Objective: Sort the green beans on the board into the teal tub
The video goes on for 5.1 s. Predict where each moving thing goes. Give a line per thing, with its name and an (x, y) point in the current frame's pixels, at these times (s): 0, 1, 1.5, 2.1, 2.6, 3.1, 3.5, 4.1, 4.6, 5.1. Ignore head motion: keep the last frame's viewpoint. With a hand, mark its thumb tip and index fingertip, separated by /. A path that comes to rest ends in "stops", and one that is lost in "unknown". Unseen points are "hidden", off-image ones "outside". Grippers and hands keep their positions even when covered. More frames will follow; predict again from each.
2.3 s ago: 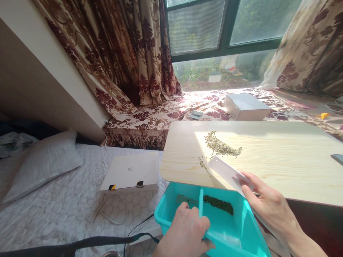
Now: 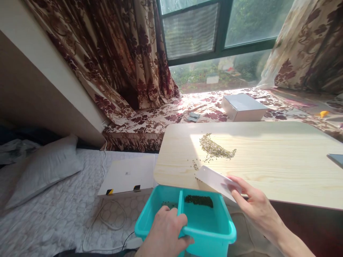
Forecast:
teal two-compartment tub: (186, 218) (180, 215) (181, 215) (180, 215) (178, 217) (178, 217) (178, 217) (177, 216) (178, 217) (180, 215)
white flat scraper card: (217, 183) (202, 188) (212, 169) (206, 174) (207, 176) (204, 175) (208, 179) (210, 176) (207, 175) (212, 174)
small scatter of green beans: (196, 167) (194, 166) (194, 166) (189, 169) (189, 169) (188, 171) (190, 169) stops
left hand: (190, 242)/(182, 230) (183, 240)/(175, 228) (183, 240)/(177, 230) (183, 237)/(176, 230) (182, 239)/(173, 232) (182, 239)/(173, 232) (181, 238)/(173, 232) (181, 239)/(172, 232) (182, 240)/(173, 232) (183, 239)/(175, 230)
right hand: (232, 187)/(224, 177) (213, 188)/(205, 183) (223, 172)/(217, 165) (220, 178)/(212, 171) (219, 180)/(212, 173) (216, 179)/(209, 172) (221, 184)/(214, 176) (224, 182)/(217, 174) (218, 178)/(212, 171) (224, 178)/(218, 170)

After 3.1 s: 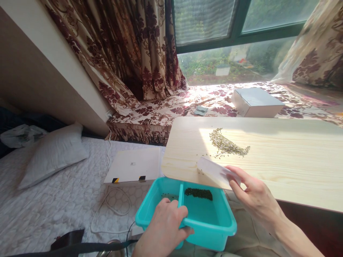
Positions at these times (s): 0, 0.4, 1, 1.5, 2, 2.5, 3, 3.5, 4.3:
white flat scraper card: (217, 172) (221, 176) (224, 174) (221, 172) (226, 171) (229, 176) (225, 179) (221, 179) (216, 177)
right hand: (231, 177)/(222, 169) (237, 183)/(227, 173) (240, 181)/(231, 172) (234, 176)/(226, 168) (241, 177)/(233, 168) (241, 179)/(235, 171) (239, 183)/(231, 173) (234, 184)/(227, 174) (229, 180)/(222, 173)

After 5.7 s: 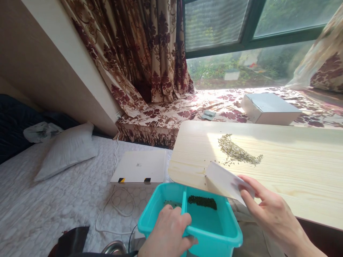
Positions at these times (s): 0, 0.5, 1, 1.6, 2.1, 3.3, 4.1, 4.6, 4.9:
teal two-compartment tub: (191, 216) (190, 218) (192, 216) (191, 216) (192, 216) (217, 223) (208, 223) (211, 225) (205, 224)
white flat scraper card: (228, 182) (227, 186) (226, 184) (226, 191) (227, 191) (223, 184) (211, 202) (242, 183) (229, 171)
small scatter of green beans: (205, 173) (205, 174) (205, 179) (206, 173) (207, 170) (211, 167) (211, 167) (211, 167) (208, 169)
left hand: (194, 244)/(185, 232) (194, 243)/(186, 233) (194, 242)/(186, 230) (194, 242)/(185, 231) (194, 240)/(185, 231) (214, 251)/(215, 252) outside/(202, 244) outside/(201, 244) outside/(197, 244)
right hand: (241, 187)/(233, 177) (242, 191)/(234, 181) (239, 190)/(230, 181) (242, 196)/(233, 188) (241, 197)/(232, 189) (239, 193)/(232, 185) (229, 207)/(219, 200) (258, 190)/(249, 180) (243, 177)/(235, 167)

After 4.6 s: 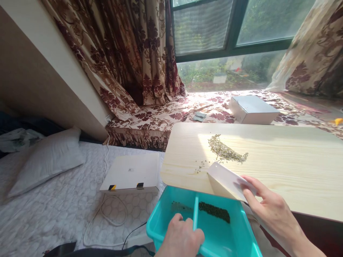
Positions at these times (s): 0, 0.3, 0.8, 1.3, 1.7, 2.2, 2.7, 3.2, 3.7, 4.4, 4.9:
teal two-compartment tub: (204, 224) (198, 224) (192, 222) (189, 220) (188, 220) (187, 219) (187, 218) (183, 217) (178, 217) (180, 218) (157, 216)
white flat scraper card: (229, 181) (218, 170) (217, 173) (211, 170) (214, 174) (214, 177) (217, 184) (210, 175) (202, 191) (208, 178) (185, 173)
small scatter of green beans: (201, 167) (198, 169) (196, 170) (195, 173) (195, 175) (194, 176) (192, 175) (191, 176) hidden hidden hidden
left hand: outside/(194, 245) outside/(190, 245) (194, 255)/(185, 239) (192, 253)/(182, 238) (191, 251)/(182, 238) (190, 249)/(181, 236) (190, 248)/(181, 234) (186, 245)/(177, 234) (182, 243)/(173, 234) (183, 243)/(174, 235) (158, 235)/(152, 233)
right hand: (244, 186)/(236, 177) (231, 174)/(223, 166) (230, 177)/(222, 169) (222, 173)/(215, 167) (226, 179)/(219, 172) (228, 181)/(220, 175) (232, 188)/(224, 180) (223, 178)/(216, 171) (215, 191)/(210, 188) (221, 181)/(215, 175) (198, 172)/(190, 170)

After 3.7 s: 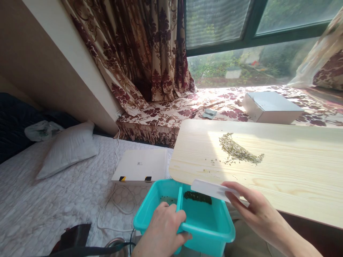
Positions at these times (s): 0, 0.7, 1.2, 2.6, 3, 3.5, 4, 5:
teal two-compartment tub: (185, 213) (188, 214) (165, 210) (189, 216) (173, 211) (202, 216) (205, 216) (217, 225)
white flat scraper card: (212, 190) (220, 177) (195, 171) (205, 182) (191, 181) (243, 201) (262, 194) (241, 178)
left hand: (189, 238)/(180, 228) (190, 238)/(182, 230) (166, 227)/(161, 225) (190, 242)/(181, 232) (177, 232)/(169, 226) (203, 238)/(195, 230) (210, 246)/(200, 230) outside/(210, 237)
right hand: (228, 191)/(221, 188) (234, 182)/(226, 175) (209, 171)/(200, 168) (219, 184)/(213, 180) (206, 178)/(198, 177) (265, 213)/(248, 204) (290, 210)/(269, 194) (258, 185)/(248, 175)

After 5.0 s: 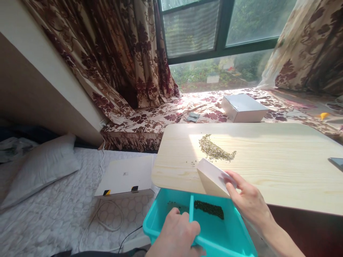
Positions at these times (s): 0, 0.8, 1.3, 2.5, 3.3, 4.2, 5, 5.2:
teal two-compartment tub: (198, 224) (191, 218) (177, 219) (175, 221) (174, 220) (174, 220) (173, 219) (171, 220)
white flat scraper card: (215, 175) (215, 170) (205, 165) (204, 168) (204, 170) (203, 173) (199, 172) (197, 175)
left hand: (204, 254)/(192, 237) (184, 235)/(183, 239) (178, 252)/(169, 237) (176, 250)/(169, 238) (176, 248)/(169, 237) (176, 248)/(169, 238) (175, 247)/(168, 236) (173, 246)/(167, 237)
right hand: (228, 180)/(220, 172) (228, 177)/(222, 168) (216, 170)/(211, 163) (215, 172)/(209, 164) (217, 172)/(211, 165) (216, 173)/(210, 166) (210, 174)/(204, 167) (208, 174)/(203, 168)

